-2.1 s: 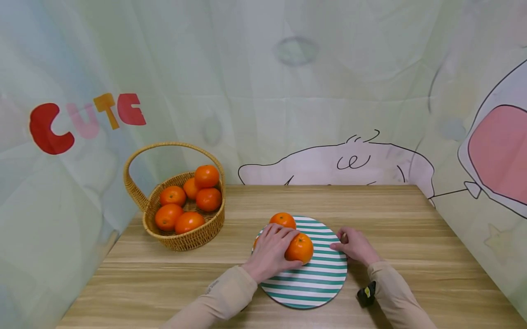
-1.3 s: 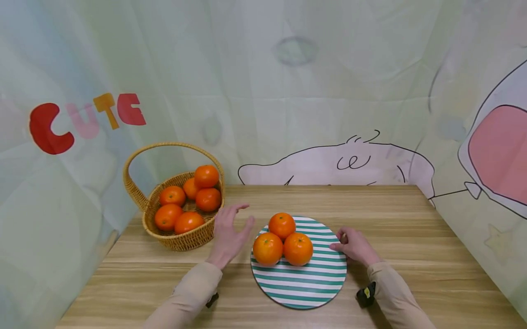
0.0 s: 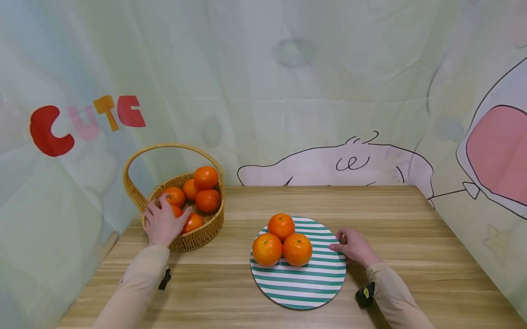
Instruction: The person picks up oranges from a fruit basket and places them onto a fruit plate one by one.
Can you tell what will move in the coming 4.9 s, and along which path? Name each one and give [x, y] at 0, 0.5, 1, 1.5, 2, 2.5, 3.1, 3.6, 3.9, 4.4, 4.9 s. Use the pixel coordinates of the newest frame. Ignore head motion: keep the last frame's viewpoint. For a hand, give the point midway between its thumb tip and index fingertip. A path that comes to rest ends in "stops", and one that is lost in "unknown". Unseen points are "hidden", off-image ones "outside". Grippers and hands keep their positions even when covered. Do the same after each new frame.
large orange: [190, 225] [190, 225] [190, 225] [190, 223] [189, 222] [190, 221] [192, 216] [191, 213] [191, 211] [194, 209] [201, 206]
left hand: [171, 200] [174, 204] [178, 208] [188, 216] [191, 217] [192, 217] [188, 204] [181, 195] [179, 195] [183, 193] [194, 192]

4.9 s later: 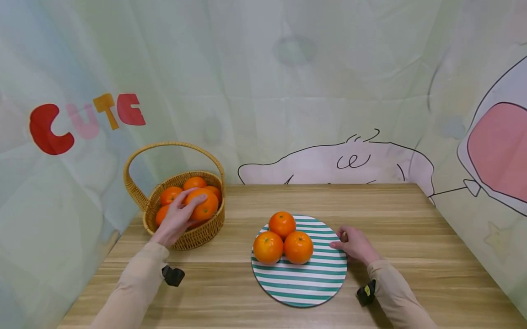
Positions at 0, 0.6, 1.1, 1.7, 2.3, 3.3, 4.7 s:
large orange: [202, 205] [220, 207] [235, 207] [252, 219] [265, 234] [283, 266] [286, 278]
left hand: [194, 191] [215, 196] [229, 198] [252, 216] [264, 230] [280, 265] [281, 277]

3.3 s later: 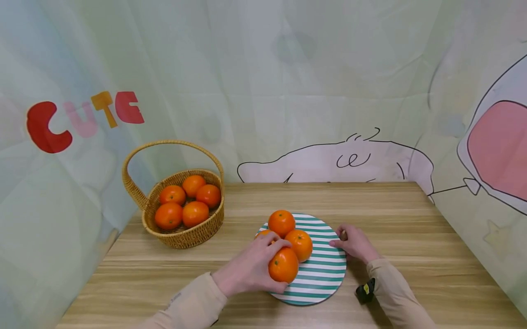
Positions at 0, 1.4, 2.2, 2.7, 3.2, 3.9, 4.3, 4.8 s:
large orange: [282, 265] [286, 277] stops
left hand: [279, 264] [281, 275] [280, 274] [280, 272] [280, 271] [281, 272] [279, 257] [260, 227]

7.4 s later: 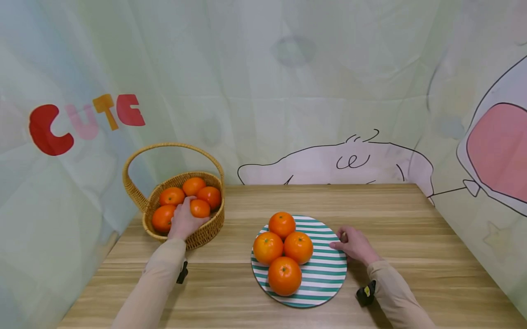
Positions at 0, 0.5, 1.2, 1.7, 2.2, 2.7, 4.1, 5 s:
small orange: [198, 210] [197, 206] [195, 204] [198, 202] [213, 199] [232, 199] [284, 190] [309, 204]
left hand: [195, 207] [194, 203] [194, 200] [196, 198] [210, 197] [227, 198] [280, 191] [303, 203]

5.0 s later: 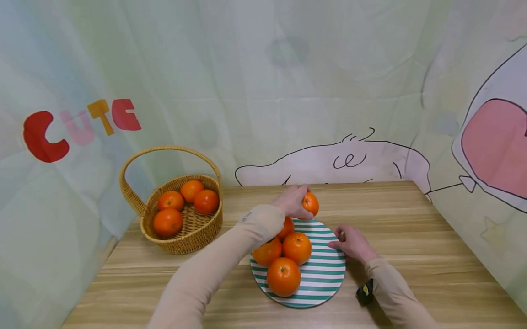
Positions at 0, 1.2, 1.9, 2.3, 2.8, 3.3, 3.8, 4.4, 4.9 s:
small orange: [306, 205] [309, 220] [312, 225] [312, 227] [312, 227] [309, 226] stops
left hand: [300, 203] [302, 217] [305, 220] [307, 221] [307, 222] [306, 222] [305, 221] [302, 205] [234, 182]

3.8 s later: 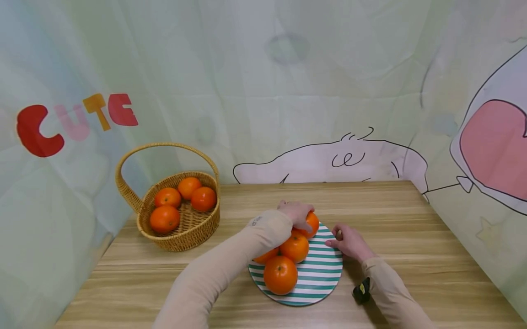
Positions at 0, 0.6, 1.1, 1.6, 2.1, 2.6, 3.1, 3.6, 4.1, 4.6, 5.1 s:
left hand: [302, 220] [300, 203] [232, 180] [205, 191] [205, 194] [202, 193] [202, 192] [200, 193] [201, 198] stops

